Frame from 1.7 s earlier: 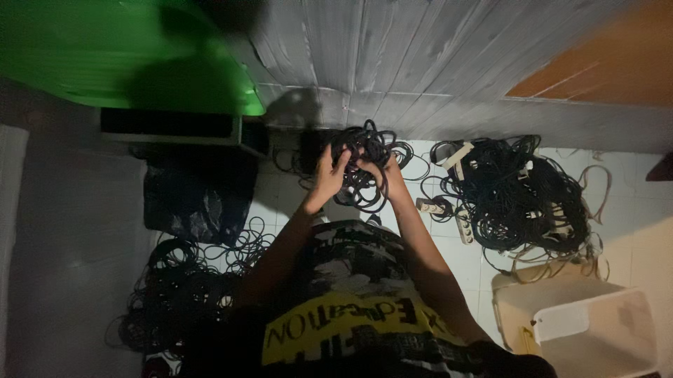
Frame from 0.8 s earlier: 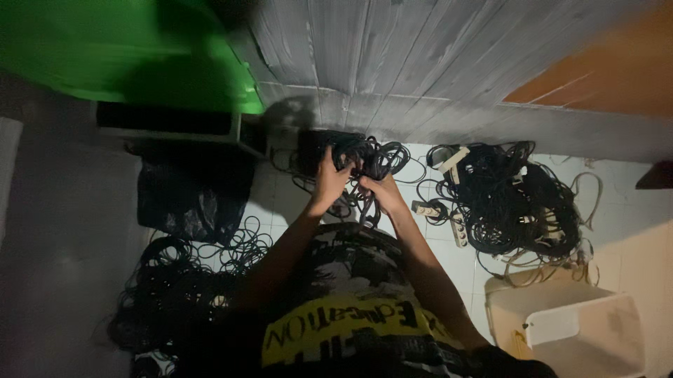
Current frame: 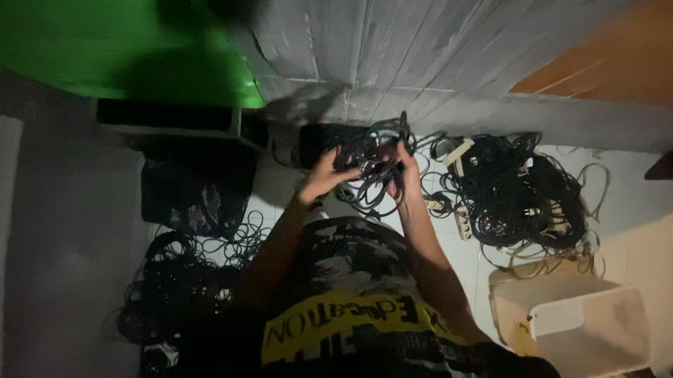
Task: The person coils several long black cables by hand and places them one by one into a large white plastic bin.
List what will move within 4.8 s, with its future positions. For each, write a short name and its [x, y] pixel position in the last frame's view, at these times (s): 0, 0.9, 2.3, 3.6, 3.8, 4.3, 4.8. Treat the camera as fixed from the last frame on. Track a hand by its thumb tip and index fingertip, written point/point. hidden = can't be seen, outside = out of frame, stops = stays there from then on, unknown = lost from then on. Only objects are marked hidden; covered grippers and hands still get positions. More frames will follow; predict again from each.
coiled black cable bundle: [376, 160] [370, 154] [371, 143] [360, 140] [360, 141] [376, 146] [386, 139]
left hand: [358, 172]/[355, 159] [331, 141]/[328, 126] [357, 166]/[364, 170] [346, 146]/[357, 139] [347, 150]/[364, 139] [358, 159]/[367, 147] [326, 161]/[327, 173]
right hand: [403, 140]/[402, 158] [380, 159]/[389, 157] [375, 136]/[377, 141] [357, 156]/[359, 154] [355, 164]/[360, 150] [374, 150]/[372, 146] [392, 141]/[389, 147]

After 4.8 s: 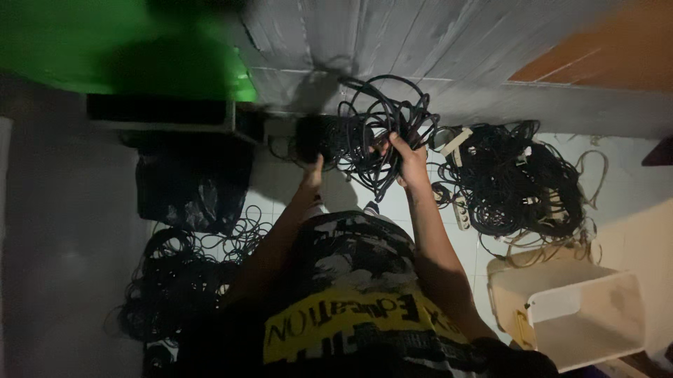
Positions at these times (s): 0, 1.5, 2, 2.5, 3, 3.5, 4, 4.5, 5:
coiled black cable bundle: [387, 131] [372, 157] [364, 152] [367, 149] [364, 147] [368, 149] [367, 141] [365, 141] [365, 154]
left hand: [326, 154]/[326, 165] [325, 156]/[336, 160] [346, 161]/[348, 159] [356, 156]/[363, 161] [357, 150]/[356, 160] [353, 141]/[353, 150] [307, 145]/[334, 158] [338, 152]/[351, 164] [331, 148]/[340, 155]
right hand: [393, 134]/[390, 140] [390, 149]/[391, 155] [370, 151]/[371, 159] [360, 166]/[362, 161] [363, 161]/[361, 156] [365, 156]/[367, 153] [378, 144]/[375, 146] [378, 141]/[375, 143] [384, 155]/[383, 159]

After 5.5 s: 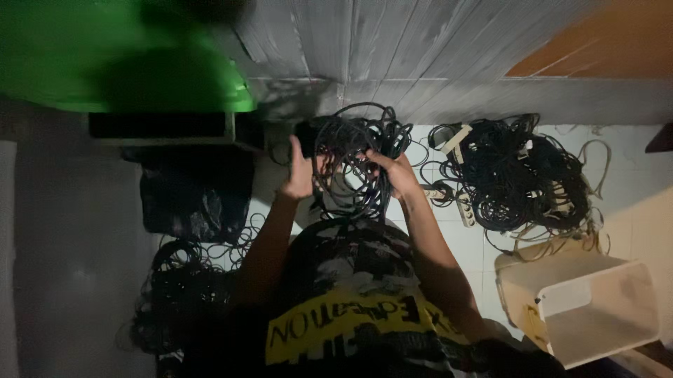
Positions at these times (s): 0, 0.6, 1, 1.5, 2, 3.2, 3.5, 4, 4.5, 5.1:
coiled black cable bundle: [357, 160] [362, 163] [409, 174] [475, 207] [511, 251] [436, 367] outside outside outside [418, 314]
left hand: [298, 140]/[338, 159] [346, 169]/[349, 175] [390, 170]/[386, 182] [458, 192]/[454, 199] [500, 231]/[499, 235] [444, 350]/[437, 345] [428, 364]/[422, 362] outside [450, 372]/[446, 369] [422, 309]/[435, 310]
right hand: [368, 152]/[365, 153] [367, 169]/[370, 170] [419, 180]/[419, 180] [495, 217]/[493, 218] [526, 259]/[523, 263] outside outside outside outside [412, 311]/[390, 310]

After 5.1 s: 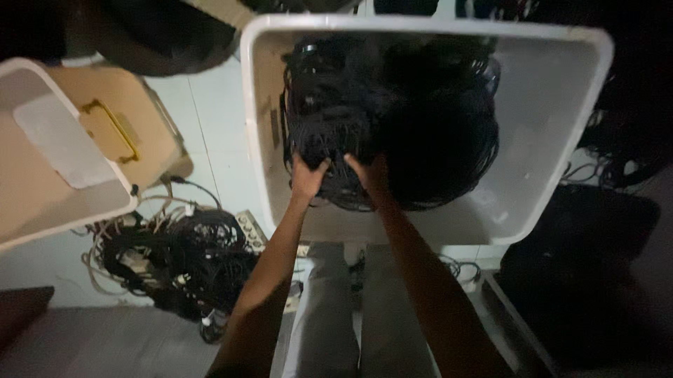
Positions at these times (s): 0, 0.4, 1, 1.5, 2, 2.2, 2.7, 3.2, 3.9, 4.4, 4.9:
left hand: [326, 160]/[299, 148] [344, 178]/[336, 143] [343, 179]/[331, 156] [340, 176]/[319, 154] [386, 166]/[383, 125] [400, 167]/[402, 134] [418, 178]/[437, 150] [434, 174]/[434, 147] [458, 163]/[454, 118] [458, 134]/[468, 71] [456, 129]/[461, 69]
right hand: [344, 156]/[375, 142] [339, 164]/[360, 138] [341, 178]/[342, 153] [348, 158]/[366, 133] [387, 136]/[397, 119] [427, 125]/[453, 106] [420, 164]/[442, 139] [424, 152]/[435, 137] [453, 130]/[471, 114] [445, 114]/[483, 78] [440, 106]/[473, 76]

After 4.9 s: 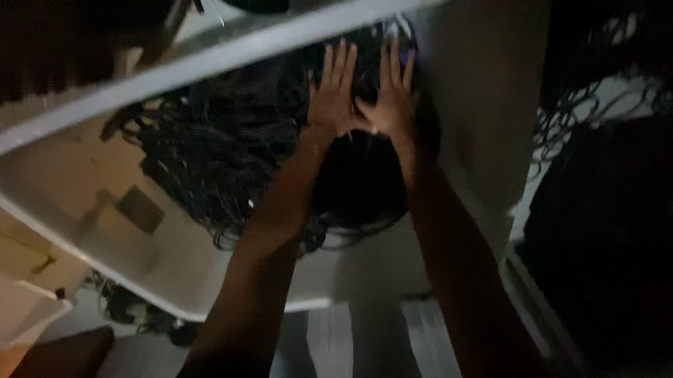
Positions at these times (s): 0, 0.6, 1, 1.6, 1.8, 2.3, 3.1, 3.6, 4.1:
left hand: [374, 136]/[352, 50] [291, 127]/[253, 81] [299, 132]/[265, 87] [299, 123]/[276, 83] [301, 143]/[276, 107] [270, 307]/[256, 273] outside outside outside
right hand: [352, 102]/[381, 47] [271, 112]/[267, 54] [271, 112]/[277, 58] [285, 100]/[293, 56] [286, 117]/[292, 76] [283, 287]/[299, 245] outside outside unknown

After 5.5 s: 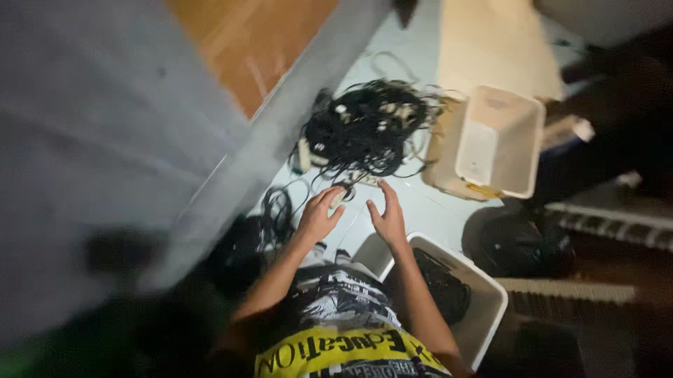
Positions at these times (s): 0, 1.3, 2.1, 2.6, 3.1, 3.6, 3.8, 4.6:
left hand: [343, 206]/[341, 187] [210, 306]/[188, 300] [237, 281]/[221, 280] [248, 279]/[237, 280] [254, 276]/[243, 276] [239, 265]/[238, 265] [242, 263]/[241, 264] [247, 257]/[245, 258]
right hand: [369, 201]/[382, 181] [225, 278]/[211, 258] [243, 263]/[228, 244] [248, 263]/[238, 249] [248, 270]/[239, 258] [244, 266]/[237, 257] [245, 264]/[239, 256] [253, 262]/[249, 258]

